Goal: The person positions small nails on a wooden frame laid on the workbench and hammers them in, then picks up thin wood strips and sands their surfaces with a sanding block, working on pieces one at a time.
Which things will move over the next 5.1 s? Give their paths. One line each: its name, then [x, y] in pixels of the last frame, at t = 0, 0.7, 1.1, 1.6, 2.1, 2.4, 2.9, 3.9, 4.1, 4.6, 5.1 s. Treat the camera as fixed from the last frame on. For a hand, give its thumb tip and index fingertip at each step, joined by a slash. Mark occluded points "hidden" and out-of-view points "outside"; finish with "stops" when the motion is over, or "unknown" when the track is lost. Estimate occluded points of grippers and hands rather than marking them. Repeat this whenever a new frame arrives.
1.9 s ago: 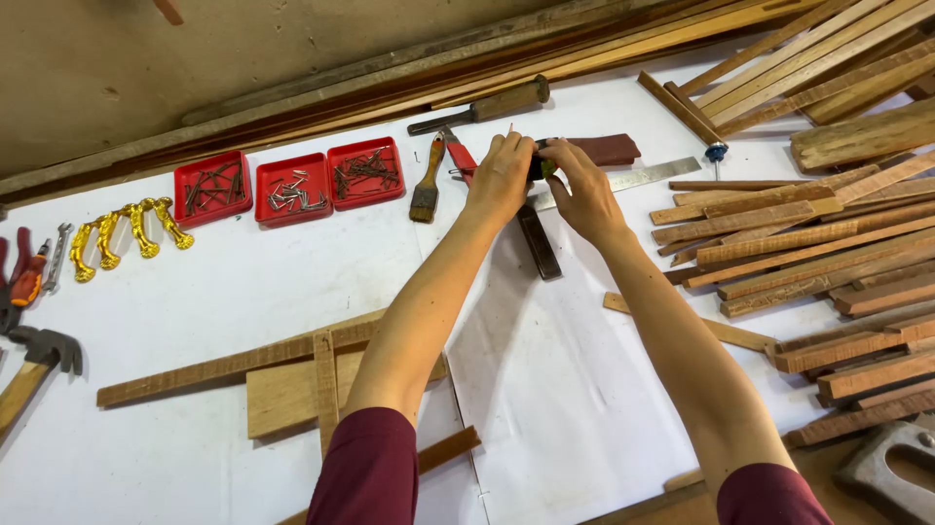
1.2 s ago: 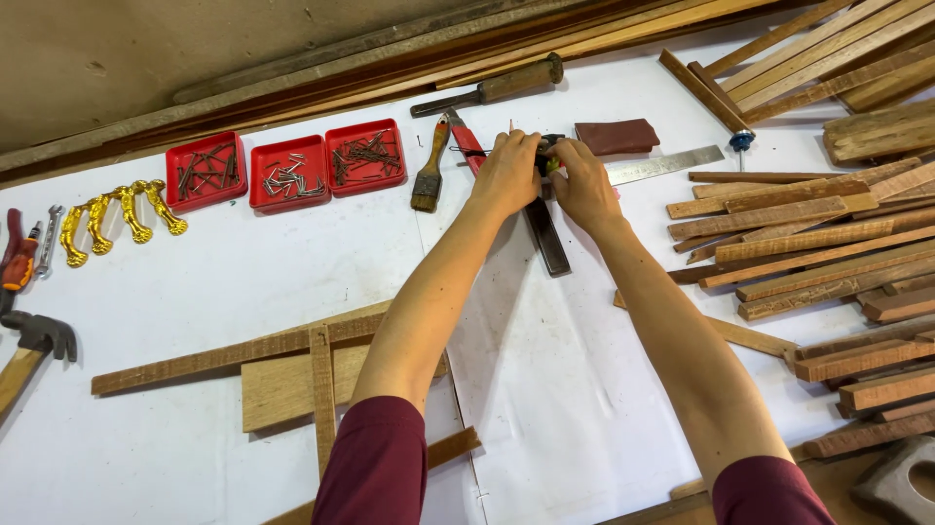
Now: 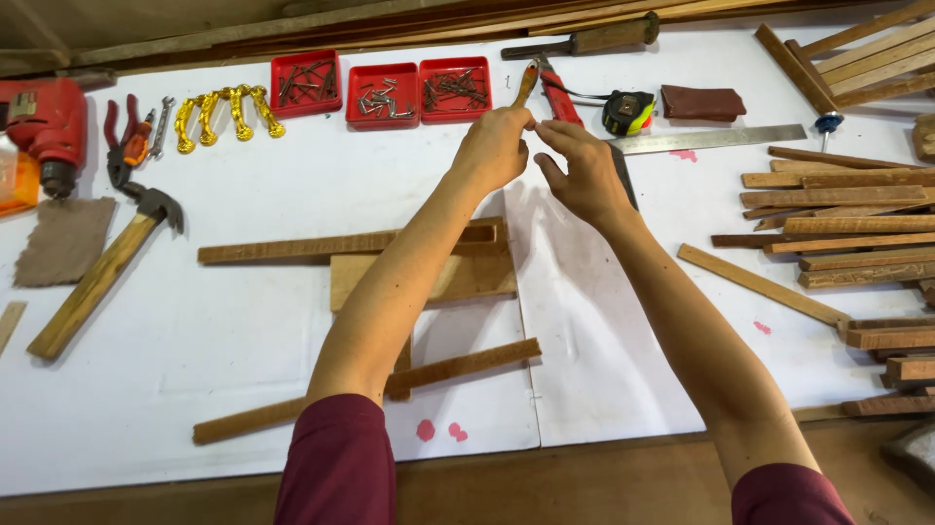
long wooden strip: [389, 385] [389, 385] [389, 385] [389, 385] [354, 371] [348, 345] [348, 308] [322, 355] [322, 360] [325, 329] [339, 309]
wooden frame with nailed crosspiece: [358, 245] [358, 245] [358, 245] [358, 245] [358, 245] [358, 245] [335, 221] [323, 223] [327, 225] [329, 211] [344, 193]
left hand: [520, 146]/[530, 128] [372, 331]/[378, 311] [401, 327]/[383, 302] [398, 326]/[382, 300] [383, 378]/[386, 347] [402, 366]/[382, 314] [393, 316]/[382, 286] [371, 368]/[367, 322] [368, 370]/[372, 324] [383, 338]/[398, 314] [394, 316]/[401, 290]
right hand: [537, 159]/[534, 123] [415, 346]/[395, 314] [424, 319]/[414, 298] [412, 343]/[403, 318] [423, 373]/[411, 352] [417, 352]/[409, 332] [418, 316]/[412, 293] [397, 363]/[387, 329] [393, 370]/[383, 334] [412, 330]/[403, 299] [408, 313]/[409, 283]

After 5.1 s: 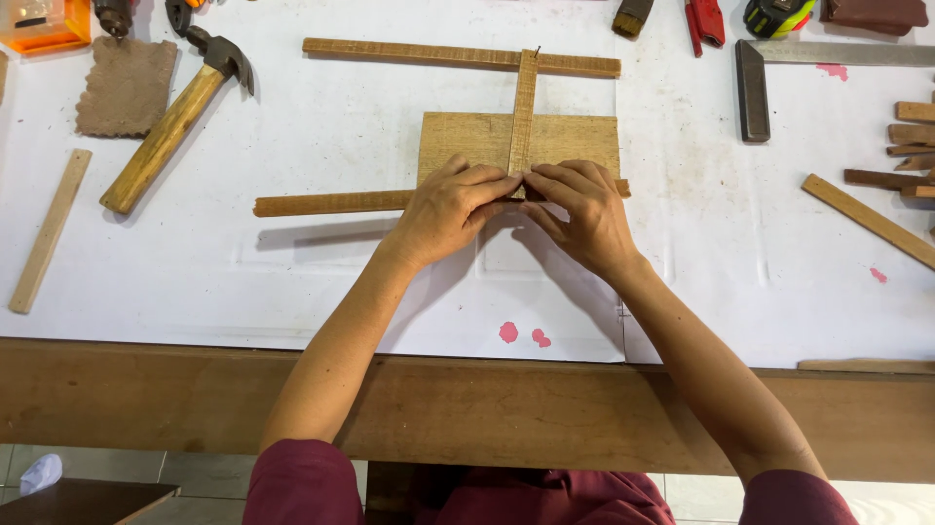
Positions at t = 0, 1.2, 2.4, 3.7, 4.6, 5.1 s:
long wooden strip: [441, 198] [442, 182] [438, 186] [441, 190] [442, 184] [437, 176]
left hand: [505, 212]/[517, 184] [500, 202]/[513, 179] [522, 193]/[516, 186] [527, 202]/[524, 192] [528, 198]/[524, 187] [534, 164]/[531, 157]
right hand: [523, 210]/[530, 176] [541, 205]/[539, 183] [557, 200]/[567, 176] [581, 204]/[586, 179] [557, 207]/[560, 175] [543, 177]/[544, 140]

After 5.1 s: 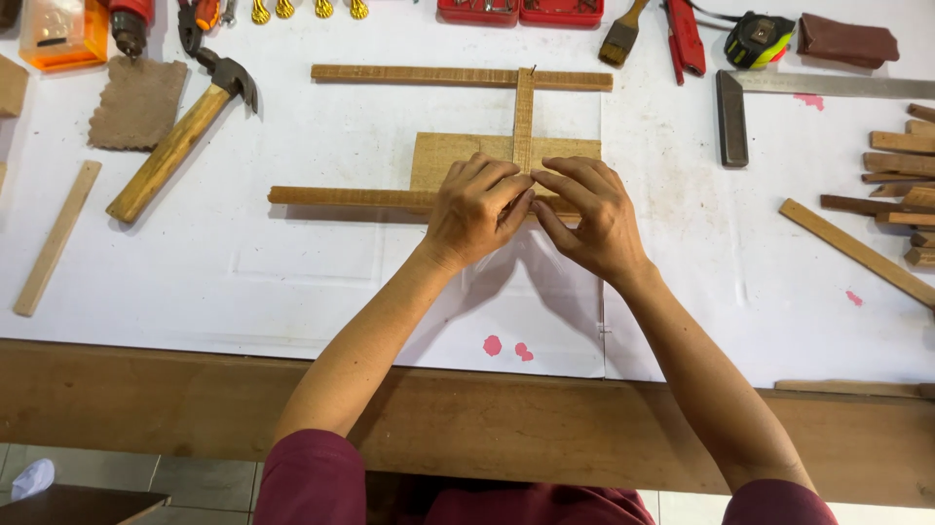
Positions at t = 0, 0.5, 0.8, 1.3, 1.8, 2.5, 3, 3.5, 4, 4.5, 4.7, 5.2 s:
long wooden strip: [435, 201] [458, 214] [458, 214] [458, 214] [458, 214] [431, 210] [433, 204] stops
small nail: hidden hidden hidden hidden [583, 4] [531, 192] [528, 242] stops
left hand: [529, 194]/[527, 187] [573, 46]/[575, 37] [547, 5]/outside [553, 1]/[555, 2] [581, 3]/[575, 2] [500, 220]/[503, 176] [488, 225]/[482, 201] stops
right hand: [538, 207]/[539, 172] [592, 53]/[584, 23] [594, 11]/outside [580, 22]/[572, 5] [590, 19]/[590, 4] [536, 200]/[544, 190] [532, 245]/[535, 238] stops

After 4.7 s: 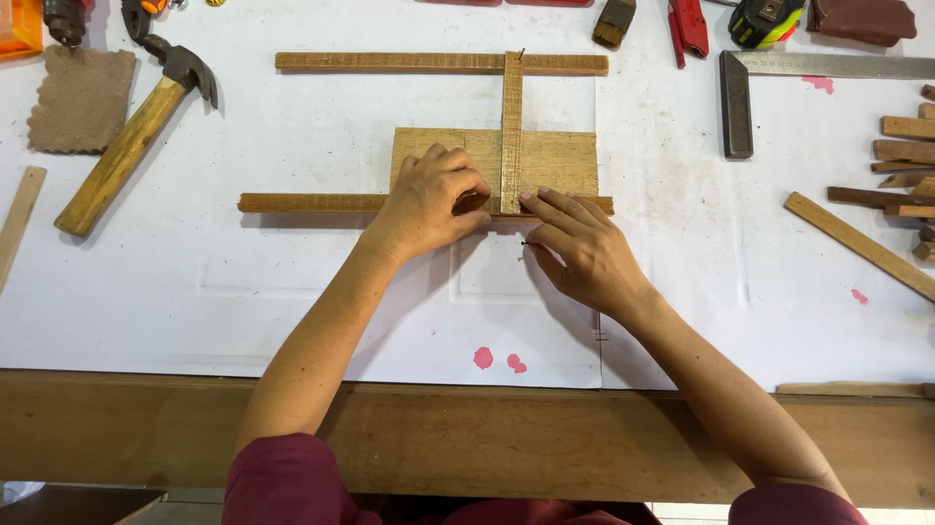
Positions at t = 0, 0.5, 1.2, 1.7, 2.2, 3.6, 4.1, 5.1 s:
claw hammer with wooden handle: [137, 137] [137, 137] [137, 137] [137, 137] [137, 137] [155, 140] [177, 148] [428, 225]
small nail: [526, 244] [526, 243] [523, 238] [551, 217] [581, 219] hidden hidden [511, 182]
left hand: [485, 224]/[479, 201] [487, 225]/[481, 202] [493, 222]/[487, 192] [545, 223]/[548, 218] [580, 228]/[580, 216] [182, 104]/[159, 56] [206, 88]/[168, 46] [470, 194]/[463, 198]
right hand: [531, 246]/[536, 242] [532, 245]/[535, 241] [529, 241]/[530, 232] [559, 227]/[561, 222] [590, 230]/[589, 217] [198, 84]/[201, 80] [198, 51]/[199, 46] [516, 188]/[518, 177]

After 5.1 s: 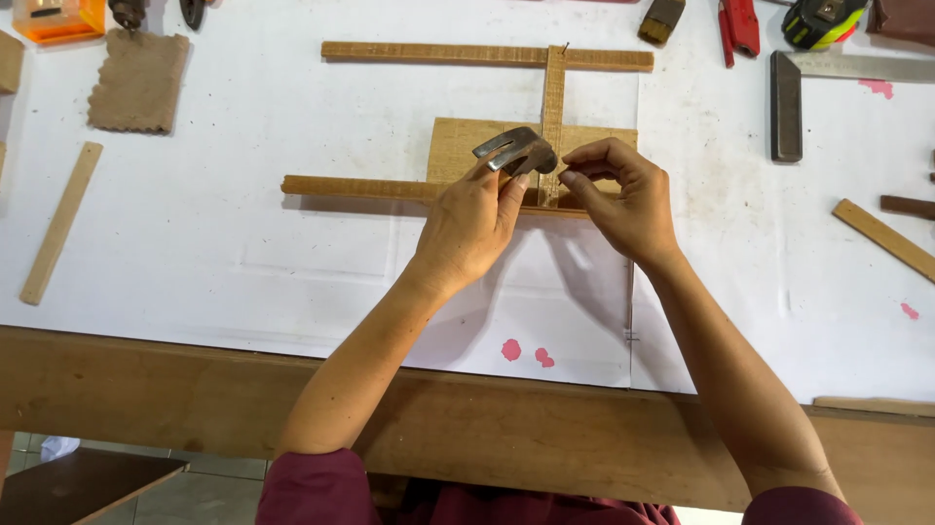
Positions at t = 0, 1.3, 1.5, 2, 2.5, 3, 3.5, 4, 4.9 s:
long wooden strip: [443, 193] [443, 193] [443, 193] [466, 194] stops
wooden frame with nailed crosspiece: [488, 55] [488, 55] [488, 55] [467, 59] [467, 69] [482, 59] stops
claw hammer with wooden handle: [475, 209] [473, 234] [473, 235] [475, 228] [509, 169] [526, 167] [524, 166] [499, 180] [501, 203]
small nail: [562, 168] [551, 193] [552, 193] [556, 192] [565, 189] [558, 189] [555, 187] [551, 195] [549, 196]
left hand: [523, 179]/[512, 183] [524, 204]/[511, 193] [525, 208]/[511, 196] [530, 198]/[509, 191] [567, 165]/[531, 156] [571, 174]/[546, 137] [568, 173]/[542, 141] [526, 174]/[520, 151] [529, 194]/[519, 180]
right hand: [567, 175]/[569, 162] [567, 195]/[563, 184] [562, 196]/[563, 185] [566, 200]/[580, 174] [575, 205]/[587, 174] [570, 216]/[575, 182] [572, 213]/[570, 184] [568, 206]/[570, 186] [566, 198]/[568, 189]

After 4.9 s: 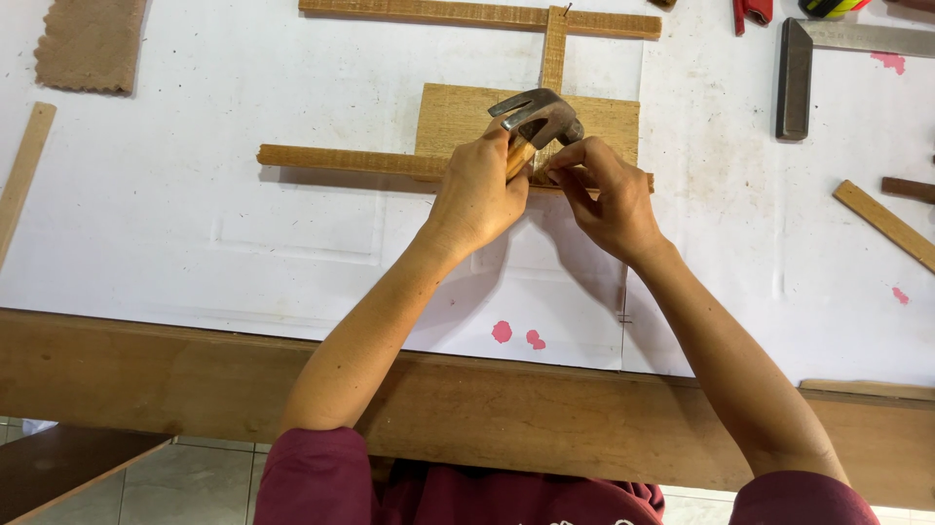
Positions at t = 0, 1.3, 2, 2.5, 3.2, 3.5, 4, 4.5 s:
claw hammer with wooden handle: [492, 178] [472, 211] [472, 209] [478, 209] [481, 214] [479, 217] [476, 214] [477, 205]
left hand: [522, 170]/[512, 153] [525, 188]/[501, 170] [526, 181]/[502, 164] [539, 179]/[512, 164] [542, 186]/[519, 179] [541, 189]/[520, 180] [536, 185]/[513, 169] [536, 175]/[517, 170]
right hand: [562, 174]/[564, 165] [556, 178]/[582, 151] [556, 177]/[573, 140] [556, 176]/[585, 140] [556, 180]/[590, 128] stops

